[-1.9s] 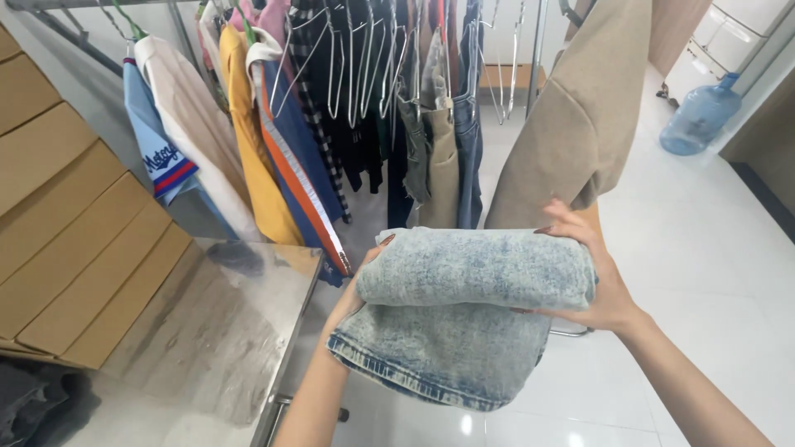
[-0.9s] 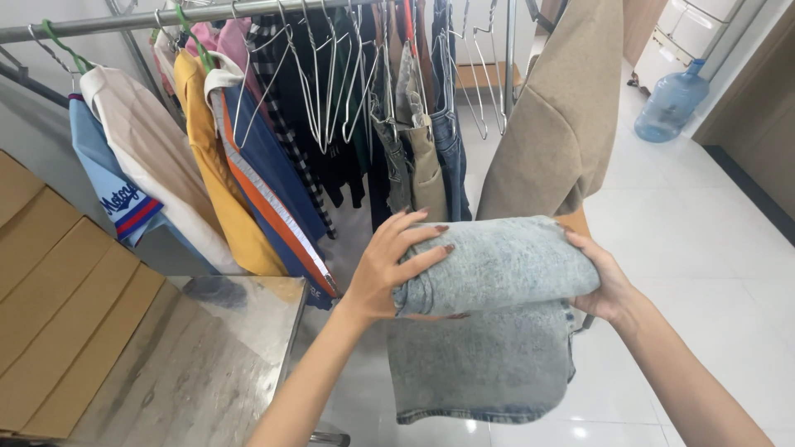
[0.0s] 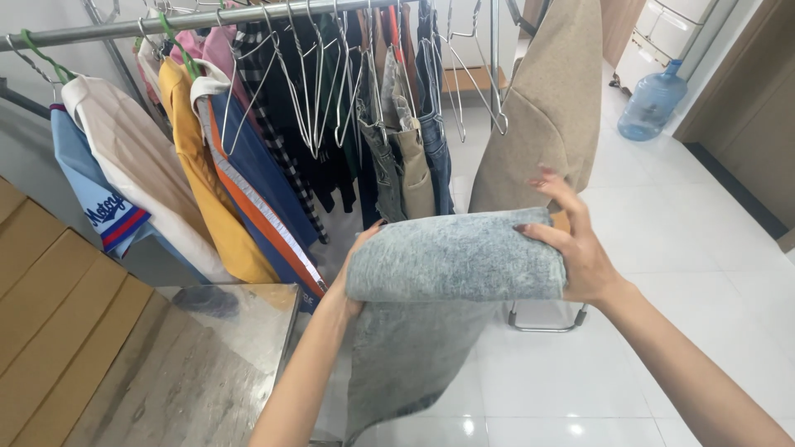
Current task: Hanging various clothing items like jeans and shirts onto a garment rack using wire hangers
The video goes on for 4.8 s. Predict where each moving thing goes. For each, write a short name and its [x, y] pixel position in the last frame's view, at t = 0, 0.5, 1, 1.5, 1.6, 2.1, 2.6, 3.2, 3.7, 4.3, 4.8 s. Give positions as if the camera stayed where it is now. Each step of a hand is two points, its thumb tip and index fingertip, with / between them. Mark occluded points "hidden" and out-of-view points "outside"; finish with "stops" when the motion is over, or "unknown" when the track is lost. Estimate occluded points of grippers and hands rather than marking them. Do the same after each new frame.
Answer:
light acid-wash jeans: [441, 292] [479, 276] [499, 289] [456, 292] [455, 297] [472, 274] [479, 303] [474, 299] [461, 291] [452, 316] [462, 313]
left hand: [362, 210]/[395, 229] [396, 331]/[359, 187] [452, 278]/[476, 265] [400, 225]/[373, 224] [394, 221]/[370, 240] [416, 240]/[391, 225] [427, 265]/[440, 217] [437, 209]/[409, 195] [439, 237]/[406, 207] [411, 227]/[393, 255] [438, 241]/[413, 228]
right hand: [511, 268]/[518, 225] [567, 198]/[554, 204] [550, 222]/[533, 204] [517, 290]/[599, 179] [517, 295]/[565, 192] [563, 211]/[566, 197] [539, 221]/[521, 226] [524, 263]/[592, 184] [540, 228]/[569, 192] [514, 286]/[503, 232] [515, 244]/[501, 243]

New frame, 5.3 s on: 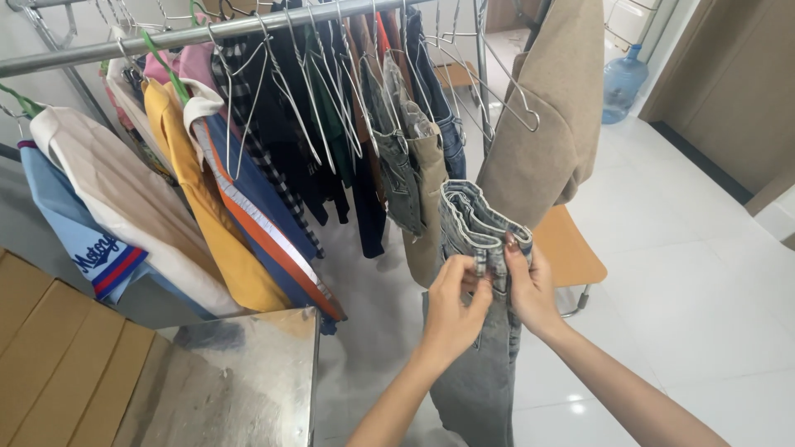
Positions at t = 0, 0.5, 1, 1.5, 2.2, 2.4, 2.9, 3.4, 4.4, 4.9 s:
light acid-wash jeans: [482, 317] [465, 263] [461, 229] [440, 248] [477, 318] [481, 323] [487, 338] [521, 374] [584, 377] [570, 355]
silver wire hanger: [488, 77] [488, 77] [488, 77] [481, 68] [594, 204] [612, 220] [625, 257] [609, 273] [649, 257] [652, 214]
left hand: [486, 278]/[483, 277] [355, 195]/[367, 193] [385, 151]/[398, 149] [371, 166]/[383, 163] [400, 208]/[420, 206] [396, 210]/[415, 204] [408, 221]/[425, 222] [452, 234]/[467, 242] [521, 278]/[539, 267] [476, 223]/[499, 220]
right hand: [514, 245]/[501, 239] [529, 206]/[538, 222] [470, 114]/[482, 86] [486, 101]/[478, 88] [684, 258]/[642, 246] [716, 289]/[706, 309] [757, 294]/[741, 315] [672, 274]/[667, 281] [678, 194]/[675, 241] [620, 292]/[632, 310]

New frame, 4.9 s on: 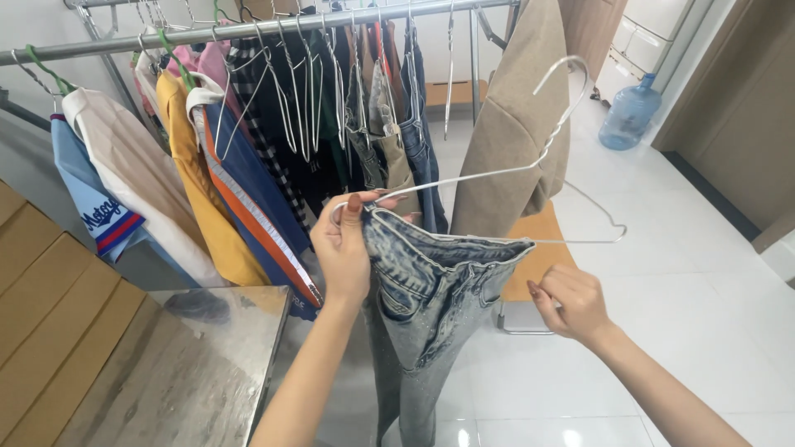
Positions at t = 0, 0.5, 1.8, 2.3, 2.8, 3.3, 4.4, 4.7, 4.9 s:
light acid-wash jeans: [429, 310] [406, 310] [391, 326] [410, 364] [475, 348] [503, 306] [461, 189] [449, 190] [449, 191]
silver wire hanger: [509, 199] [443, 136] [370, 213] [413, 246] [476, 225] [501, 200] [460, 68] [446, 63] [441, 65]
left hand: [357, 192]/[386, 195] [261, 176]/[289, 173] [211, 229]/[229, 226] [285, 231]/[300, 235] [381, 209]/[384, 200] [433, 136]/[422, 119] [432, 141]/[417, 124] [425, 147]/[419, 135] [433, 141]/[426, 131]
right hand: [529, 283]/[541, 303] [520, 261]/[525, 268] [546, 265]/[519, 253] [499, 267]/[454, 301] [517, 271]/[487, 276] [526, 223]/[499, 227] [460, 89]/[445, 72] [443, 80]/[429, 68] [439, 90]/[426, 81]

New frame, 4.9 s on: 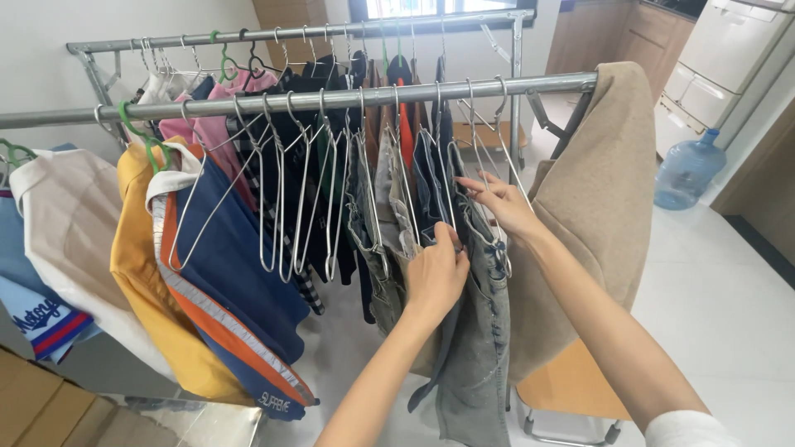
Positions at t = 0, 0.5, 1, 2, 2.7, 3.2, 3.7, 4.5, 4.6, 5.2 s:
light acid-wash jeans: [478, 317] outside stops
left hand: [461, 256]/[452, 242] [427, 248]/[424, 255] outside outside outside outside outside outside outside outside
right hand: [474, 195]/[457, 179] [505, 202]/[495, 175] [328, 400]/[299, 391] outside outside outside outside outside outside outside

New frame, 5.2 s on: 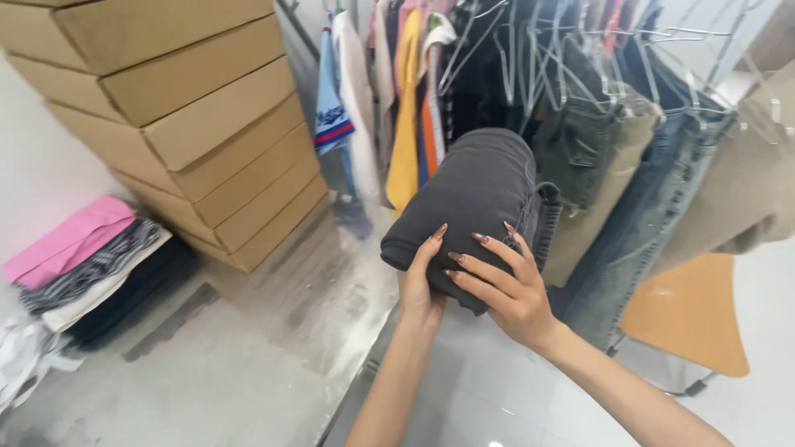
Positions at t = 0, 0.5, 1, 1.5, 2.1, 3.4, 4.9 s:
black jeans: [472, 211] [586, 212] [719, 278] [768, 216] [740, 285] [722, 271] [774, 256]
left hand: [434, 233]/[438, 223] [491, 213]/[494, 204] [567, 199]/[587, 199] [645, 269]/[590, 153] [613, 226]/[693, 183] [598, 190]/[581, 215] [655, 219]/[633, 186]
right hand: [468, 279]/[454, 274] [761, 211]/outside outside outside outside outside outside

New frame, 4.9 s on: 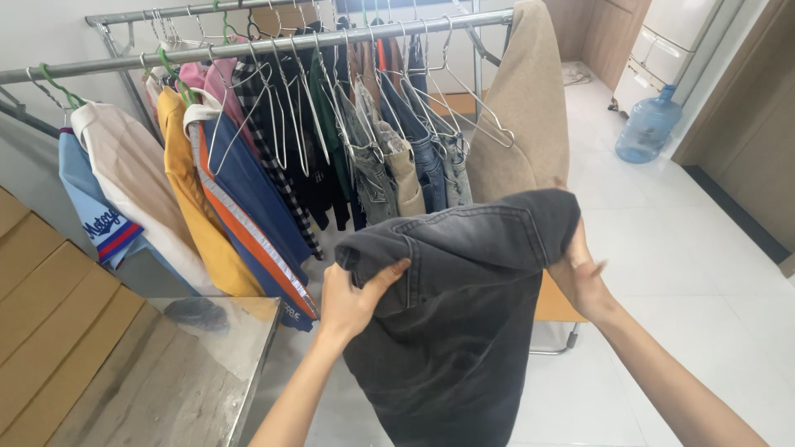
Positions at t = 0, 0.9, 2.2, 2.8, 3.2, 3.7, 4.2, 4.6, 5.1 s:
black jeans: [453, 298] [460, 302] [457, 329] [490, 342] [476, 335] [413, 295] [379, 242] [372, 223] [394, 256]
silver wire hanger: [460, 99] [460, 99] [460, 99] [460, 99] [460, 99] [460, 99] [460, 99] [458, 96] [510, 88]
left hand: [403, 262]/[384, 233] [419, 298]/[360, 211] [409, 239]/[414, 260] [499, 292]/[482, 270] [445, 276]/[443, 281] [283, 215]/[295, 208] [302, 143]/[317, 143] [328, 133]/[335, 127] [346, 166]/[352, 160]
right hand: [603, 259]/[559, 182] [553, 203]/[542, 217] [555, 261]/[536, 246] [526, 233]/[503, 222] [517, 233]/[498, 223] [554, 203]/[564, 217] [510, 135]/[505, 139] [468, 119]/[465, 111] [542, 115]/[529, 120]

